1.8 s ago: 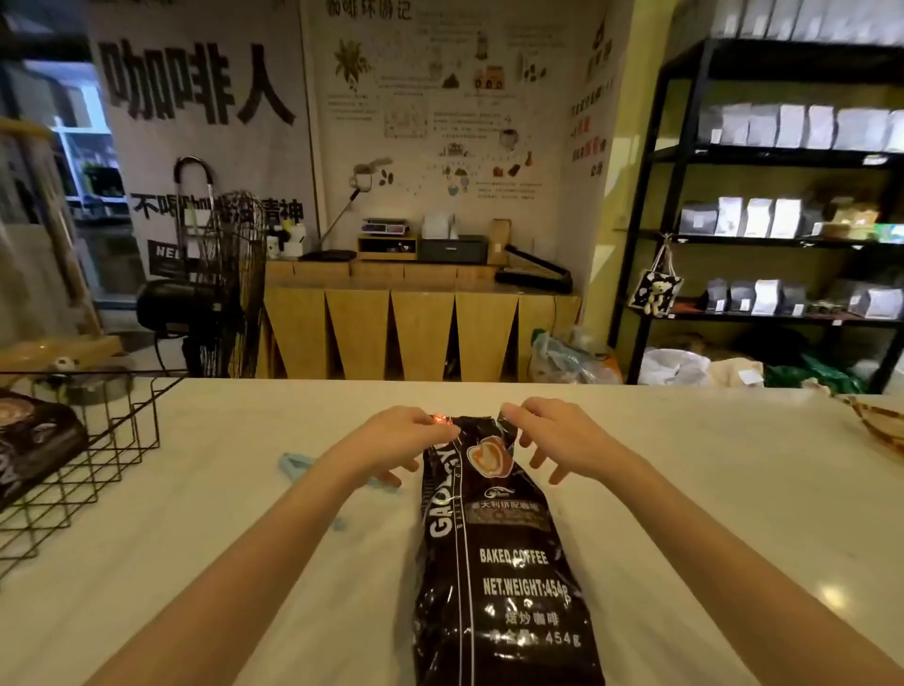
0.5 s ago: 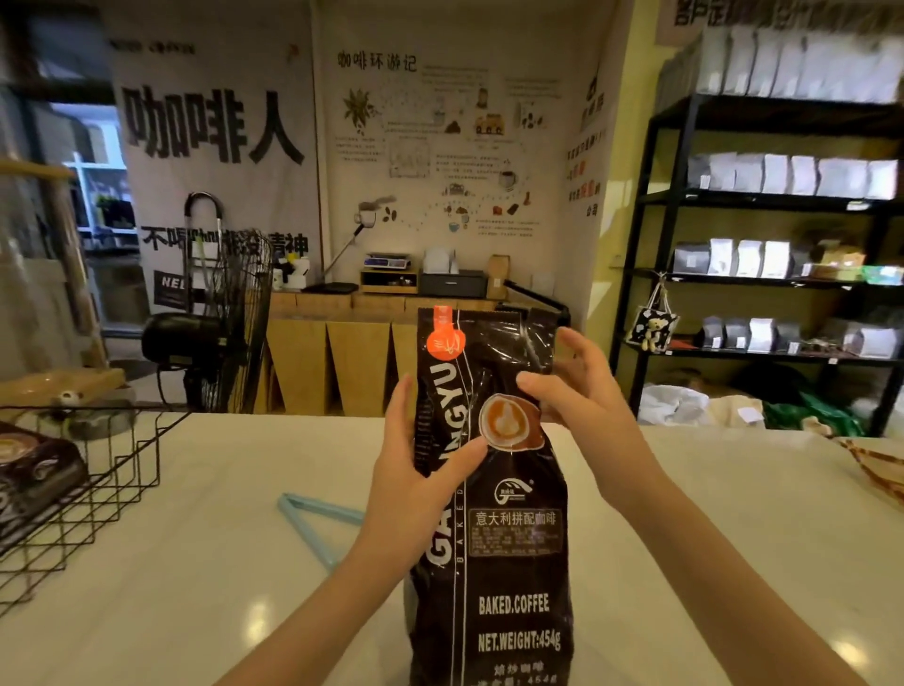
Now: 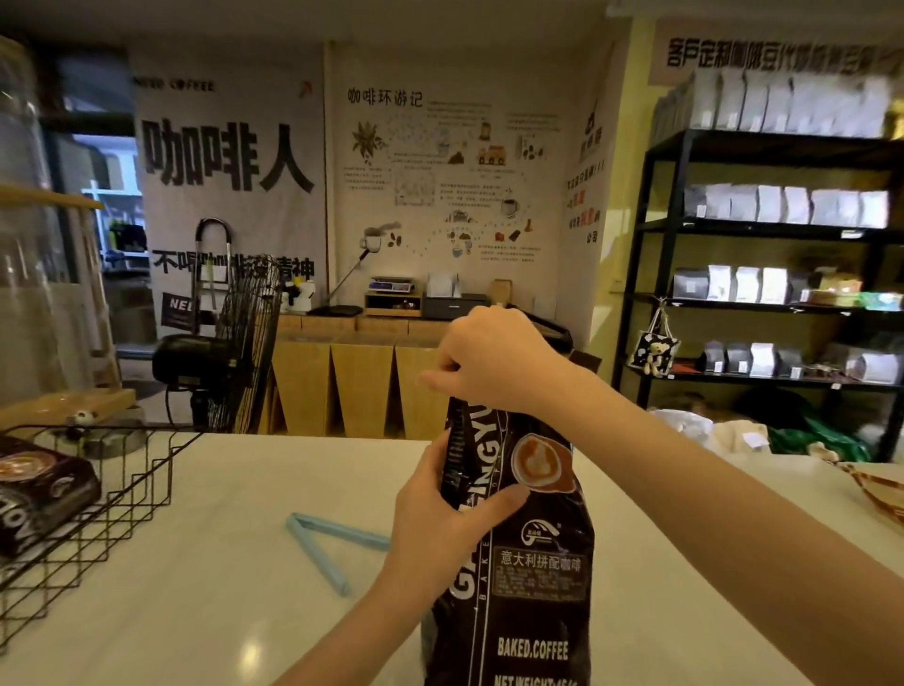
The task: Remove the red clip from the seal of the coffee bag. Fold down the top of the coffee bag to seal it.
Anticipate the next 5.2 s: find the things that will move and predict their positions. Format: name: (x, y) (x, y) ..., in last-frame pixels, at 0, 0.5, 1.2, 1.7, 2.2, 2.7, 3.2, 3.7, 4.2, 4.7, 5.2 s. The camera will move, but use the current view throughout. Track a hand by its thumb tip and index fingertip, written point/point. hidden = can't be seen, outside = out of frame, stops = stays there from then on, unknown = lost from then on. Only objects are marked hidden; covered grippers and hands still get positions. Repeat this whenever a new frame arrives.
left hand: (535, 494)/(490, 433) (535, 500)/(504, 457) (495, 464)/(491, 442) (500, 420)/(496, 415) (610, 365)/(568, 304) (586, 339)/(545, 360) (591, 345)/(533, 369) (598, 338)/(538, 362) (506, 407)/(470, 374) (483, 444)/(489, 439) (472, 405)/(491, 428)
right hand: (412, 362)/(464, 383) (474, 349)/(487, 377) (518, 302)/(535, 261) (514, 477)/(510, 448) (510, 479)/(502, 450) (505, 484)/(500, 462) (515, 474)/(503, 468) (537, 439)/(516, 437) (545, 439)/(522, 431) (533, 459)/(517, 452) (548, 419)/(522, 432)

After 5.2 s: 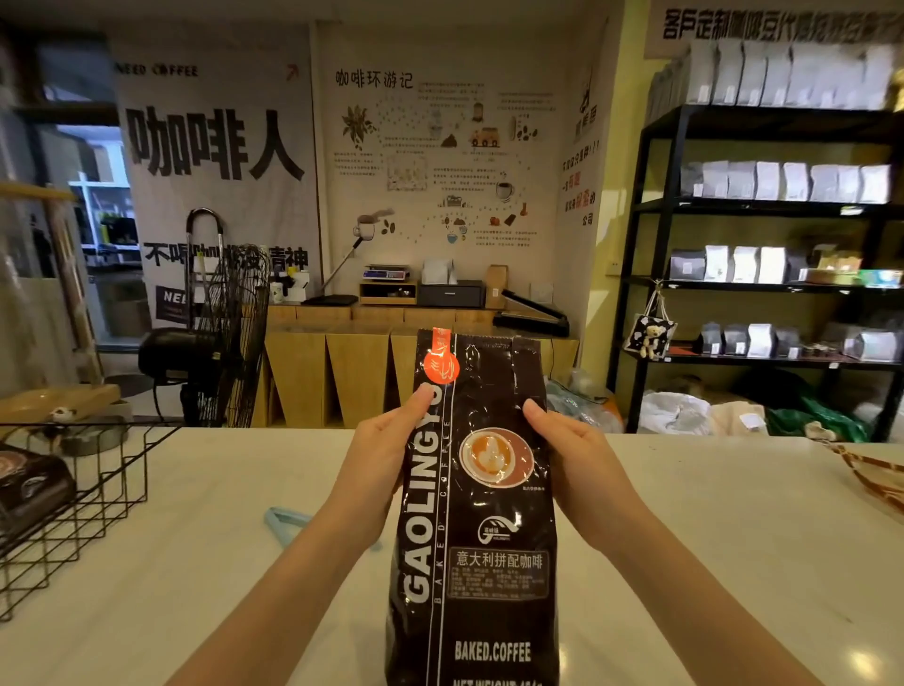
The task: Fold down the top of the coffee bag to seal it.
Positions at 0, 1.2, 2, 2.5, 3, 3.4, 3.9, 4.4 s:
dark brown coffee bag: (477, 540) (476, 576) (476, 585) (473, 579) (476, 587) stops
light blue sealing clip: (297, 528) (297, 528) (297, 528) (297, 528) (297, 528) (310, 540) (334, 547) (348, 541)
left hand: (439, 396)/(461, 419) (460, 428)/(454, 416) (452, 431)/(459, 428) (449, 422)/(463, 426) (433, 412)/(450, 426) (273, 526)/(313, 493) (311, 549)/(313, 539) (318, 536)/(320, 529)
right hand: (519, 409)/(493, 423) (510, 430)/(502, 406) (512, 434)/(494, 433) (499, 430)/(494, 424) (493, 432)/(488, 430) (495, 433)/(489, 429) stops

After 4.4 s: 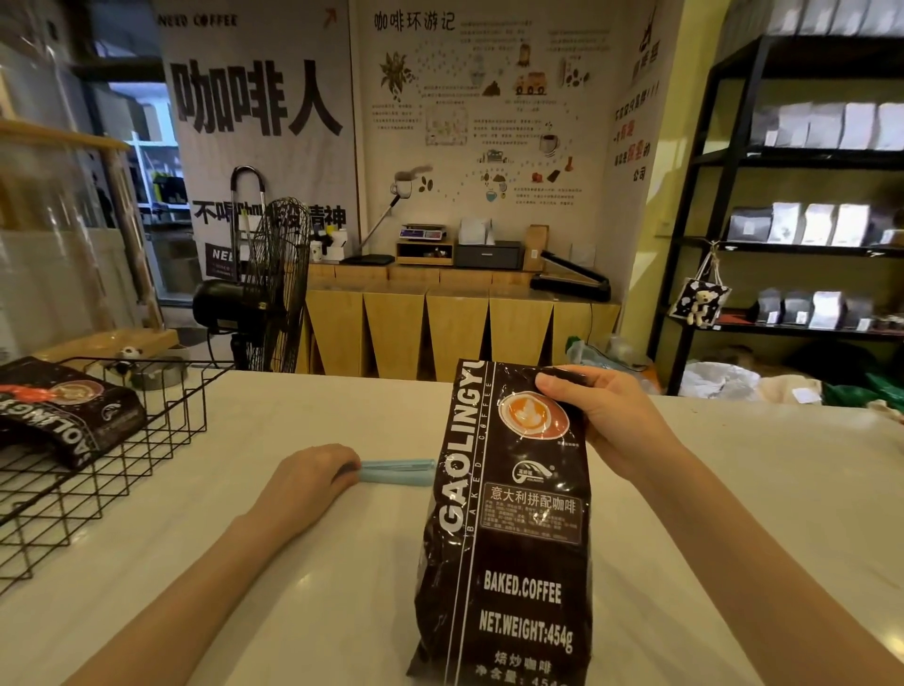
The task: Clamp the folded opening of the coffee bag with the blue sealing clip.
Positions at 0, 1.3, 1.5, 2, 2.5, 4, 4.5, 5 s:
dark brown coffee bag: (508, 526) (506, 514) (507, 514) (516, 524) (514, 524) (485, 494) stops
light blue sealing clip: (387, 472) (529, 380) (532, 379) (556, 381) (547, 378) (514, 348) (511, 353) (505, 347)
left hand: (358, 469)/(360, 464) (492, 374)/(490, 336) (496, 379)/(502, 354) (518, 391)/(517, 357) (513, 385)/(510, 360) (479, 360)/(474, 334) stops
right hand: (533, 380)/(532, 377) (533, 371)/(525, 376) (536, 370)/(529, 371) (554, 373)/(533, 361) (581, 337)/(553, 372) (566, 363)/(547, 362) stops

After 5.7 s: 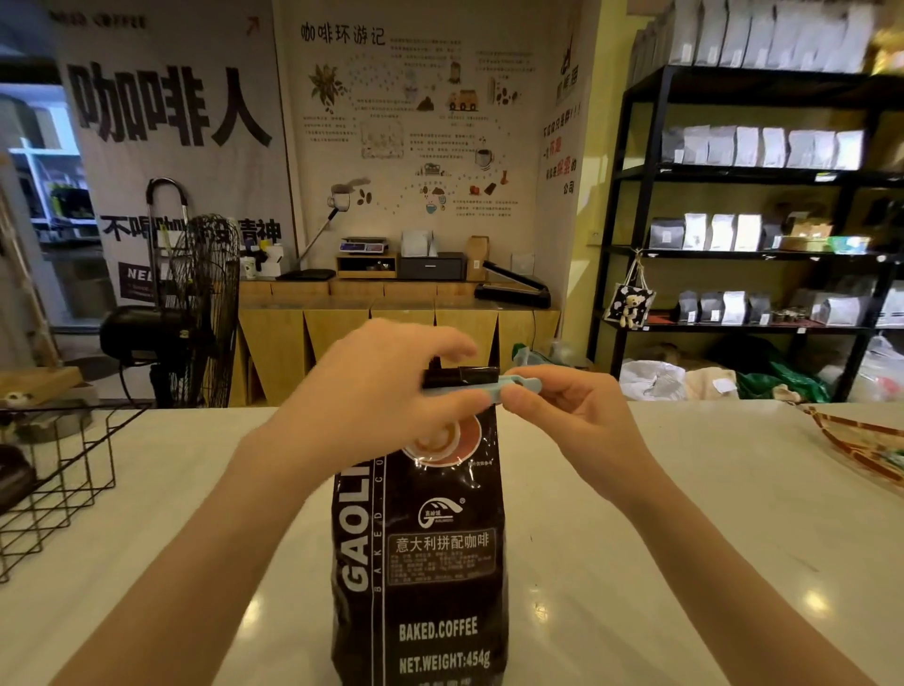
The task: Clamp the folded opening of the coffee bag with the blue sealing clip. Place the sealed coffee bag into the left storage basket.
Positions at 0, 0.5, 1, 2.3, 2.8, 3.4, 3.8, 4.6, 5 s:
dark brown coffee bag: (421, 540) (423, 547) (423, 543) (422, 543) (421, 536) (367, 472) (9, 392) outside outside
light blue sealing clip: (455, 392) (479, 392) (475, 391) (461, 392) (434, 393) (369, 341) outside outside outside
left hand: (500, 388)/(499, 340) (513, 402)/(493, 403) (511, 402)/(494, 407) (509, 400)/(497, 386) (390, 556)/(397, 444) (342, 455)/(335, 418) outside outside outside
right hand: (505, 393)/(483, 376) (509, 392)/(489, 389) (502, 394)/(489, 375) (500, 396)/(489, 381) (500, 388)/(482, 373) (389, 463)/(405, 417) (67, 350)/(95, 331) outside outside

